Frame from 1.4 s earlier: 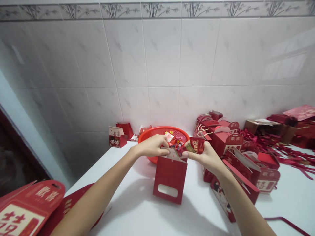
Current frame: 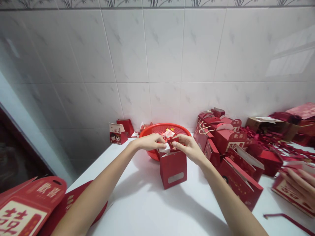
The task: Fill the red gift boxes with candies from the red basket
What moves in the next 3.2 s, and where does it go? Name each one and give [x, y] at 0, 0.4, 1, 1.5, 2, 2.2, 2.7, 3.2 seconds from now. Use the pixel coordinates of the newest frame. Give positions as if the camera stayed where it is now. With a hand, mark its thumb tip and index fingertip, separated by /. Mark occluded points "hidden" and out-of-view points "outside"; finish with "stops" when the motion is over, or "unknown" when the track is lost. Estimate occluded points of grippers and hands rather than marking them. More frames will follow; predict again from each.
red and white snack packet: hidden hidden [180, 130] [179, 130] [182, 140] [186, 134] [175, 143] [173, 153]
left hand: [167, 147]/[157, 148] [168, 151]/[164, 152] [174, 134]/[179, 132] [176, 140]/[175, 121] [172, 145]/[176, 132] [170, 147]/[168, 146] [165, 154]/[169, 157] [162, 152]/[170, 153]
right hand: [172, 142]/[170, 143] [181, 136]/[182, 133] [185, 132]/[181, 128] [188, 132]/[186, 133] [186, 140]/[189, 135] [193, 137]/[198, 133] [181, 145]/[181, 142] [181, 153]/[174, 155]

